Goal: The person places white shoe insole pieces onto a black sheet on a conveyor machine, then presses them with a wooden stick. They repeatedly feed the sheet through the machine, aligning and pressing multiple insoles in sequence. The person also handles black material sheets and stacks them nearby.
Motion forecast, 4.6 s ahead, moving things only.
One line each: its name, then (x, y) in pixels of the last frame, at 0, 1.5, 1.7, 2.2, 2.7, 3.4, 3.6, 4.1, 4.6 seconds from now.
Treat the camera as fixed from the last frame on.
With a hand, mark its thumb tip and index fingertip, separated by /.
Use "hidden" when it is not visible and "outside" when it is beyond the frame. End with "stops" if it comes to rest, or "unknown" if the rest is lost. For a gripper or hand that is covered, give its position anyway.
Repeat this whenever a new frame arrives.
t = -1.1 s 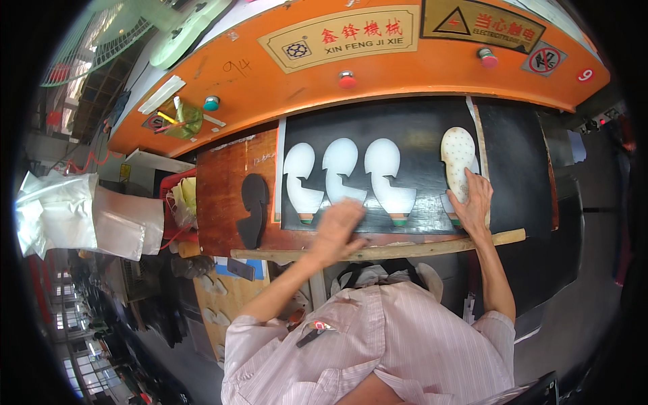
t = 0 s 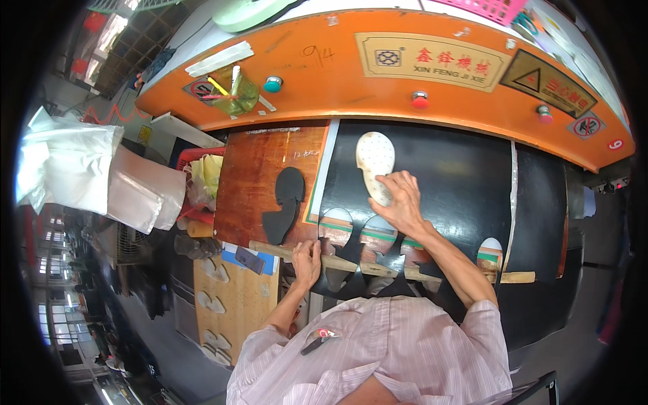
white insole-shaped cutting die: (376, 165) hidden hidden hidden (356, 129) (397, 146) (401, 155) (395, 124) (399, 112)
black sheet with cut-outs: (433, 197) (456, 175) (456, 170) (448, 149) (446, 169) (446, 169) (446, 169) (440, 152) (451, 143)
left hand: (316, 243)/(315, 243) (325, 158)/(327, 169) (323, 155)/(323, 166) (315, 141)/(314, 154) (335, 152)/(325, 134) (352, 185)/(343, 166) (350, 178)/(340, 160) (356, 194)/(349, 184) (356, 147)/(343, 138)
right hand: (375, 202)/(380, 180) (529, 154)/(530, 157) (515, 174)/(517, 177) (501, 162)/(497, 172) (395, 163)/(415, 144) (394, 179)/(399, 157) (399, 188)/(402, 167) (393, 144)/(400, 127) (516, 98)/(517, 102)

